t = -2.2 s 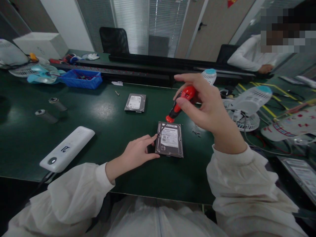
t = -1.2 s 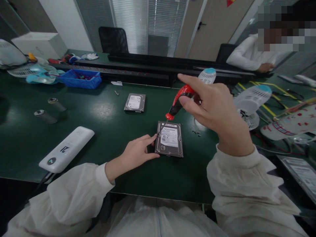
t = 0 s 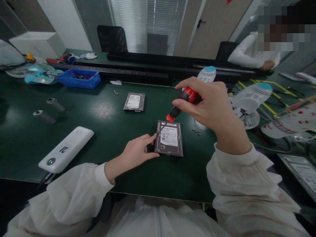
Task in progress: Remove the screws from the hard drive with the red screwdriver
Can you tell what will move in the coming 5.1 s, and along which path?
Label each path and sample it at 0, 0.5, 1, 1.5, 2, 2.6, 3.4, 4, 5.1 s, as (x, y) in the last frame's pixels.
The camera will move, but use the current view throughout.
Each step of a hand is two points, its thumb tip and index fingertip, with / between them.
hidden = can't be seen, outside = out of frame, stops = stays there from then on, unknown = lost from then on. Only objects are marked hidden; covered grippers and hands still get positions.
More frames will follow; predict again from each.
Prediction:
right hand: (172, 102)/(172, 88) (180, 96)/(174, 90) (183, 97)/(178, 90) (179, 101)/(179, 89) (174, 103)/(172, 92) (178, 96)/(174, 82) (171, 104)/(171, 85) (177, 103)/(170, 88) (175, 101)/(165, 82)

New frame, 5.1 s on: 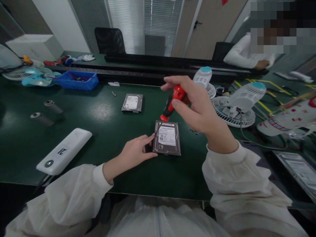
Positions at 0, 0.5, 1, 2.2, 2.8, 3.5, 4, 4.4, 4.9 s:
right hand: (170, 101)/(160, 82) (176, 95)/(164, 75) (171, 101)/(165, 78) (176, 102)/(169, 91) (165, 104)/(169, 91) (173, 104)/(168, 91) (178, 105)/(169, 91) (169, 104)/(171, 93) (175, 98)/(170, 89)

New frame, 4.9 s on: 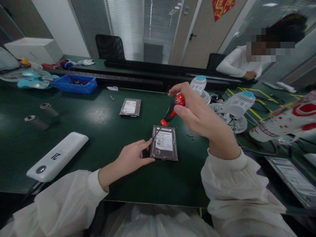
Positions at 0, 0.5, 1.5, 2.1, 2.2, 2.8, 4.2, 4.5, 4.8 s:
right hand: (172, 105)/(168, 96) (171, 110)/(163, 94) (169, 112)/(163, 93) (167, 108)/(176, 105) (165, 109)/(175, 105) (174, 108)/(167, 98) (172, 107)/(166, 94) (164, 110)/(167, 101) (169, 113)/(165, 96)

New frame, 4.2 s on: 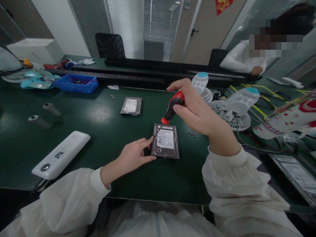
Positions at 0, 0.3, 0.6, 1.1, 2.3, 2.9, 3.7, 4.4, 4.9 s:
right hand: (173, 104)/(166, 92) (164, 108)/(168, 98) (170, 111)/(166, 94) (171, 108)/(167, 94) (168, 110)/(169, 95) (169, 113)/(165, 96) (172, 110)/(168, 93) (169, 108)/(173, 99) (169, 104)/(177, 99)

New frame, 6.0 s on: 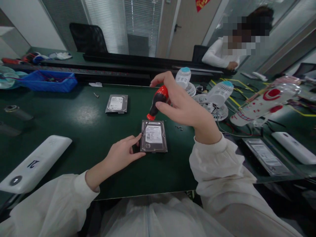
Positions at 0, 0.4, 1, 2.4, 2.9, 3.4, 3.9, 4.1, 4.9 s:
red and black screwdriver: (154, 109) (155, 111) (154, 111) (185, 149) (178, 155) stops
right hand: (154, 104)/(150, 88) (155, 107)/(150, 85) (154, 106)/(151, 92) (188, 161)/(182, 157) (177, 175)/(172, 164) (179, 129)/(177, 129) (168, 122)/(170, 118) (168, 122)/(170, 118) (163, 121)/(165, 117)

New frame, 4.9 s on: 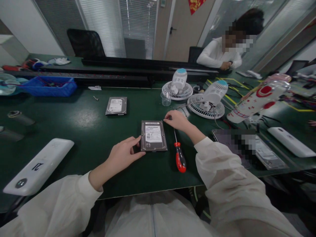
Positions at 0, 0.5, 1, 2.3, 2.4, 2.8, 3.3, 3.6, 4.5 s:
small metal screw: (164, 120) (165, 119) (166, 118) (142, 121) stops
right hand: (162, 121)/(163, 117) (161, 121)/(162, 116) (162, 117)/(163, 113) (142, 120)/(143, 121) (142, 120)/(143, 121) (140, 120)/(142, 120) (139, 121)/(140, 119) (139, 121)/(141, 120) (145, 116)/(145, 119)

